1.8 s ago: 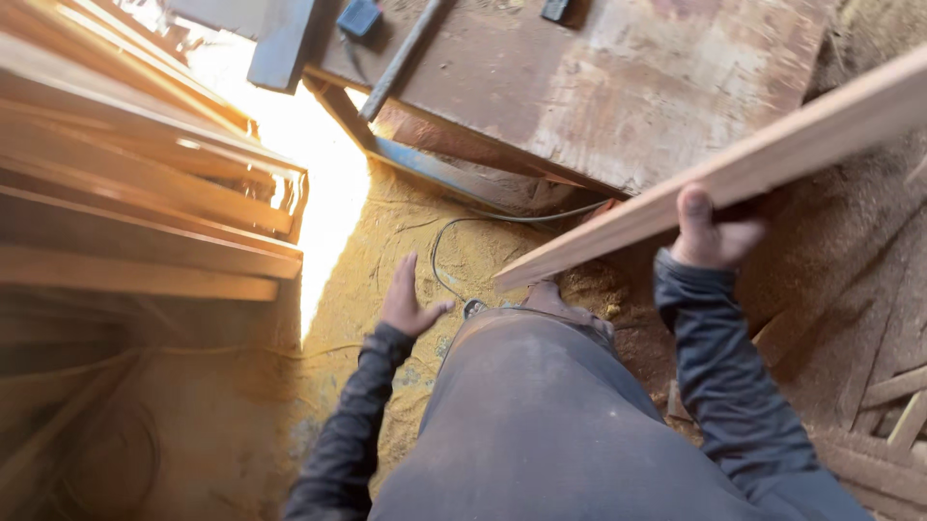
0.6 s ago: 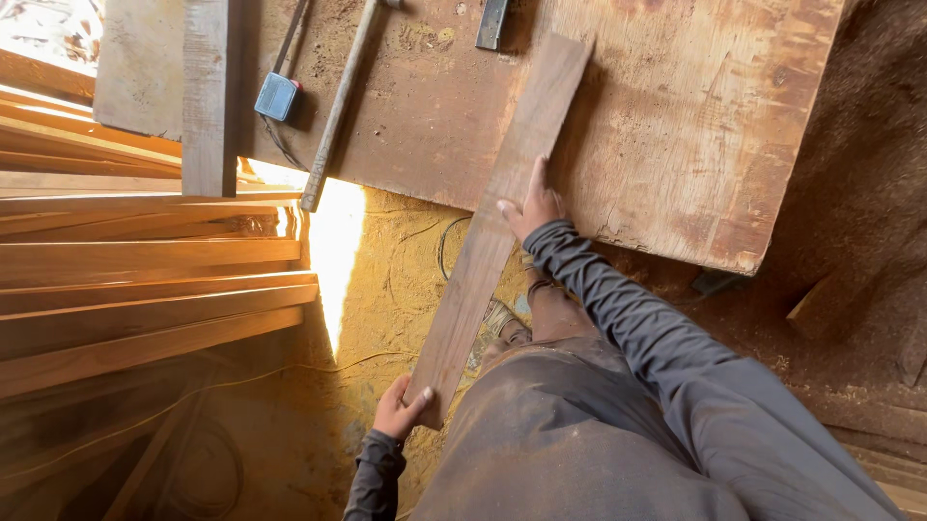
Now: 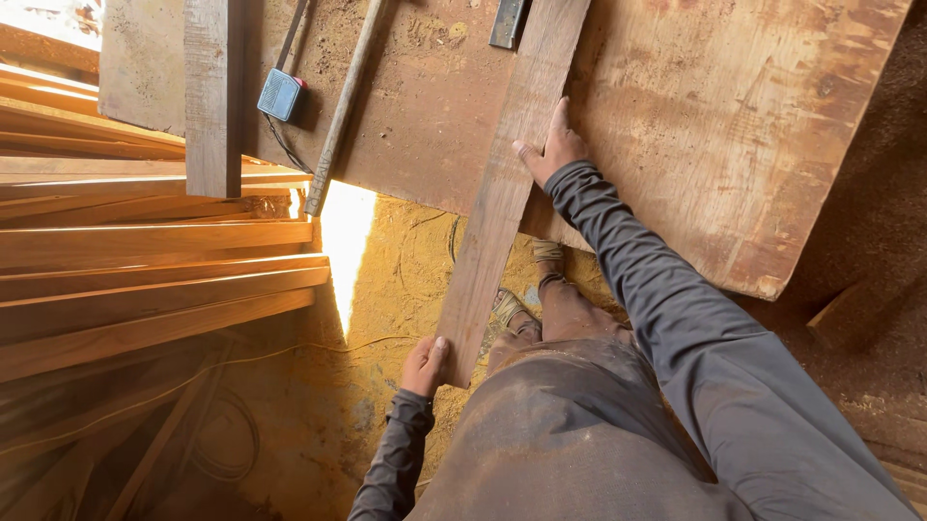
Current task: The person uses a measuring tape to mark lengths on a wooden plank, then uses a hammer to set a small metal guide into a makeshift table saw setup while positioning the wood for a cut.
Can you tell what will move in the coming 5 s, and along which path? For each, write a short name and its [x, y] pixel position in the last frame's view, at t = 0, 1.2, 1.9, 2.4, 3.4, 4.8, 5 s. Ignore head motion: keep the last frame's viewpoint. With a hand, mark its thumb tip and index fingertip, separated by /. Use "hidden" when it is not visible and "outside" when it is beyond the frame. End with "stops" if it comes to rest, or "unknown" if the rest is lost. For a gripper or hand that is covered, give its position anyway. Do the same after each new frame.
long brown wooden plank: [508, 174] [511, 143] [515, 125] [515, 112] [513, 97] [519, 85] [521, 90]
left hand: [441, 341]/[444, 355] [448, 316]/[451, 325] [456, 289]/[457, 300] [456, 276]/[458, 288] [458, 258]/[456, 274] [467, 249]/[462, 268] [468, 245]/[463, 264]
right hand: [519, 148]/[574, 97] [521, 96]/[577, 52] [529, 56]/[586, 22] [527, 44]/[581, 10] [530, 22]/outside [485, 143]/[535, 81] [487, 143]/[534, 84]

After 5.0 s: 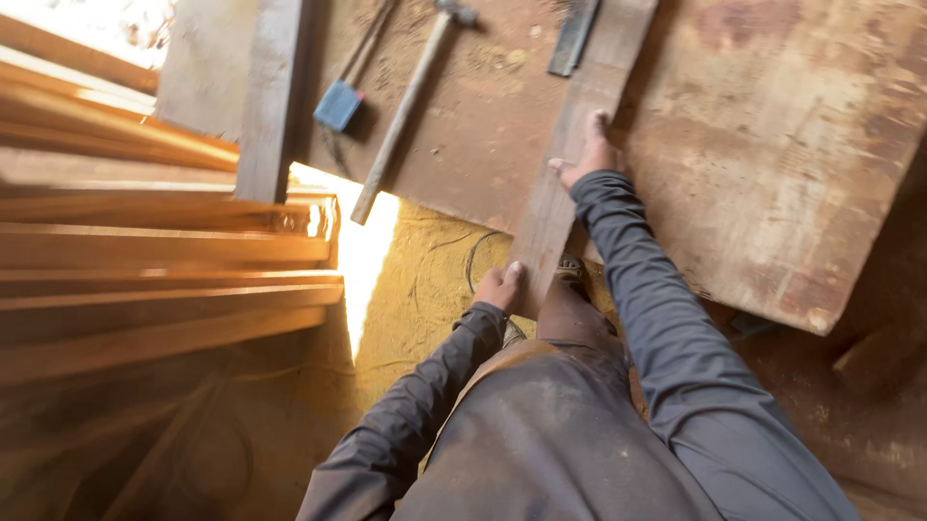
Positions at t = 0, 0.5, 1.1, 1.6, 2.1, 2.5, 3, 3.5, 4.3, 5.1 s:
long brown wooden plank: [588, 113] [581, 115] [579, 110] [582, 109] [584, 106] [584, 98] [597, 70] [599, 69] [599, 54] [599, 56]
left hand: [517, 263]/[508, 282] [512, 259]/[505, 276] [513, 254]/[505, 275] [515, 253]/[498, 260] [519, 248]/[492, 259] [518, 245]/[468, 254] [539, 269]/[504, 257] [514, 252]/[538, 195] [517, 237]/[544, 177] [517, 232]/[539, 189]
right hand: [552, 163]/[606, 108] [552, 153]/[608, 97] [552, 148]/[608, 91] [555, 144]/[609, 89] [557, 139]/[611, 83] [559, 134]/[613, 79] [559, 126]/[612, 72] [560, 127]/[613, 73] [563, 110]/[615, 52] [561, 116]/[612, 61]

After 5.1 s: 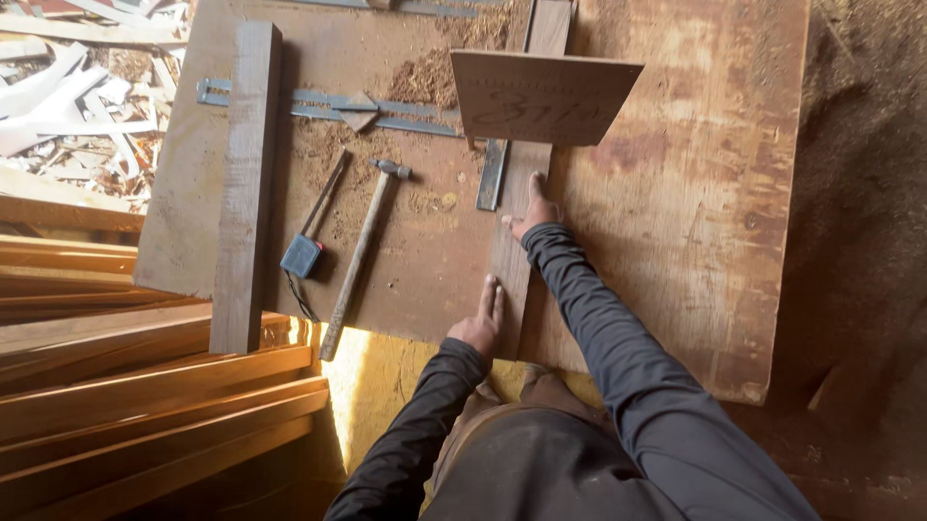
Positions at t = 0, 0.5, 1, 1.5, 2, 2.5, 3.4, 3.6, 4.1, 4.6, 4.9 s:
long brown wooden plank: [527, 171] [525, 188] [525, 190] [526, 188] [528, 177] [528, 170] [528, 159] [532, 158] [531, 154] [533, 149] [532, 146]
left hand: [481, 328]/[495, 287] [482, 340]/[497, 283] [488, 335]/[499, 277] [489, 307]/[500, 271] [487, 309]/[501, 258] [488, 286]/[505, 251] [490, 267]/[507, 228] [496, 277]/[509, 227] [494, 289]/[511, 220] [491, 276]/[513, 210] [491, 279]/[511, 206]
right hand: [506, 219]/[541, 171] [500, 263]/[530, 213] [501, 257]/[532, 207] [502, 252]/[534, 203] [503, 242]/[535, 192] [506, 230]/[538, 182] [514, 299]/[523, 246] [499, 308]/[521, 251] [499, 299]/[521, 245] [502, 292]/[522, 232] [502, 285]/[522, 235]

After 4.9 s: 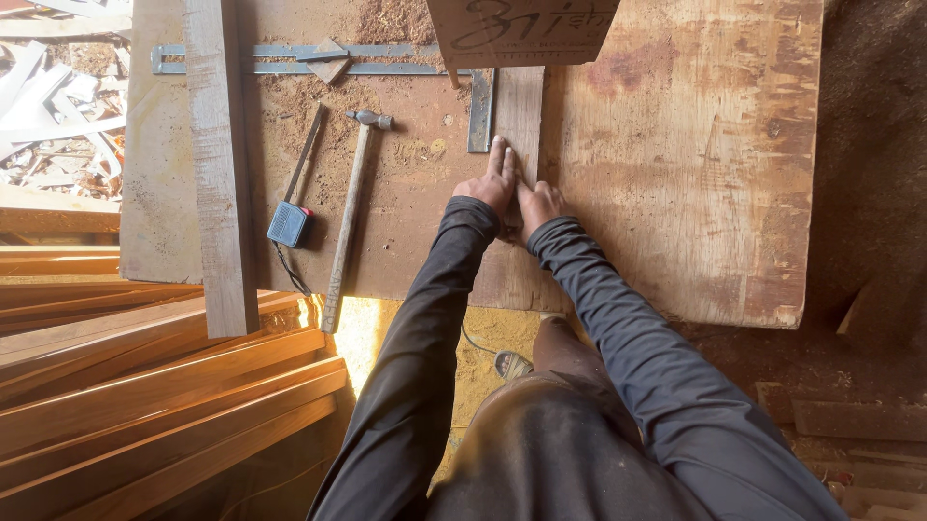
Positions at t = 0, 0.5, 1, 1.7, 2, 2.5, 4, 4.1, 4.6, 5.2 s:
left hand: [493, 230]/[506, 147] [492, 212]/[508, 140] [496, 212]/[508, 125] [493, 172]/[506, 129] [493, 169]/[501, 133] [492, 169]/[498, 121] [495, 149]/[496, 100] [500, 154]/[495, 101] [500, 142]/[496, 94] [500, 142]/[499, 89]
right hand: [505, 235]/[521, 178] [504, 230]/[520, 165] [503, 217]/[519, 152] [505, 205]/[521, 134] [520, 187]/[517, 132] [524, 158]/[519, 127] [539, 148]/[529, 132] [539, 147]/[528, 129] [537, 136]/[529, 120] [534, 130]/[530, 115]

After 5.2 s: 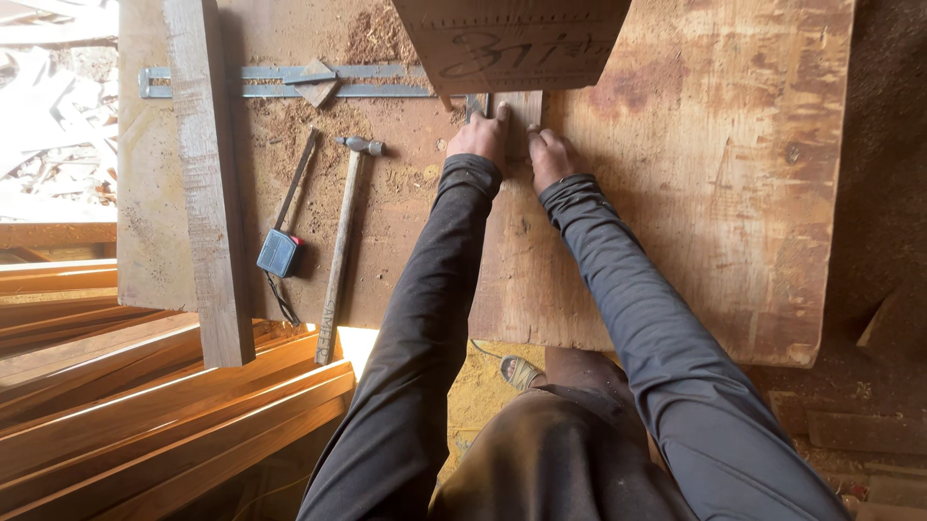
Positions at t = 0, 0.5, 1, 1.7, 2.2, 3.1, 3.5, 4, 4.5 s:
long brown wooden plank: [519, 97] outside outside outside outside outside outside stops
plywood guard panel with lettering: [511, 38] [511, 38] [490, 35] [504, 59] [466, 103] stops
left hand: [502, 157]/[501, 102] [543, 120]/[522, 108] [656, 12]/outside [570, 90]/[558, 75] [440, 164]/[417, 105] [496, 131]/[508, 84] [499, 132]/[509, 78] [490, 117]/[506, 73] [486, 105]/[502, 67]
right hand: [538, 145]/[534, 128] [541, 143]/[541, 127] [541, 141]/[542, 121] [540, 143]/[539, 121] [534, 142]/[537, 116] [532, 145]/[536, 118] [538, 132]/[538, 112] [547, 128]/[554, 102] [546, 131]/[557, 96]

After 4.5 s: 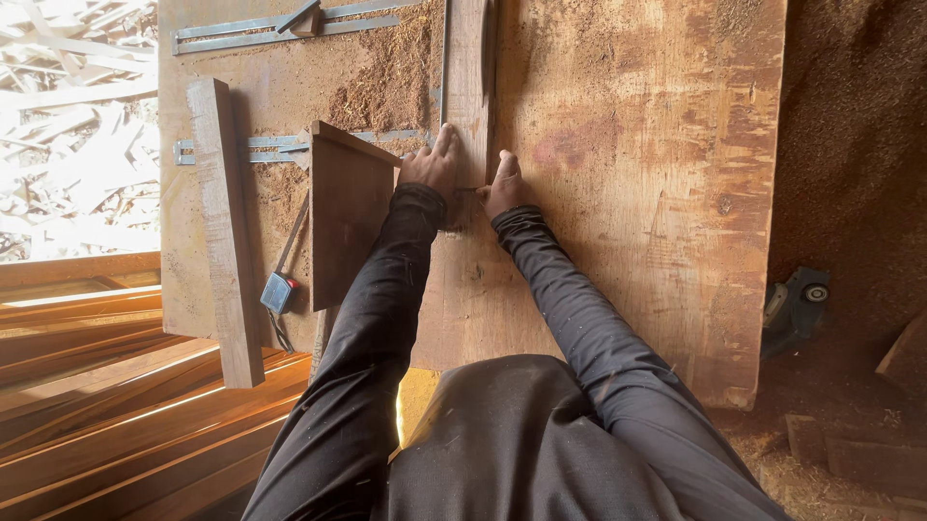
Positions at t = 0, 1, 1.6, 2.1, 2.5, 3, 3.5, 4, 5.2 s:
long brown wooden plank: [466, 55] [463, 46] [463, 43] [466, 35] [463, 31] [463, 35] [464, 29] [464, 24] outside
left hand: [437, 166]/[451, 131] [419, 157]/[449, 120] [420, 152]/[449, 107] [426, 152]/[448, 101] [433, 155]/[448, 94] [432, 149]/[448, 84] [427, 137]/[448, 79] [428, 125]/[449, 69] [432, 98]/[449, 41]
right hand: [498, 184]/[506, 151] [668, 136]/[737, 81] [668, 140]/[729, 90] stops

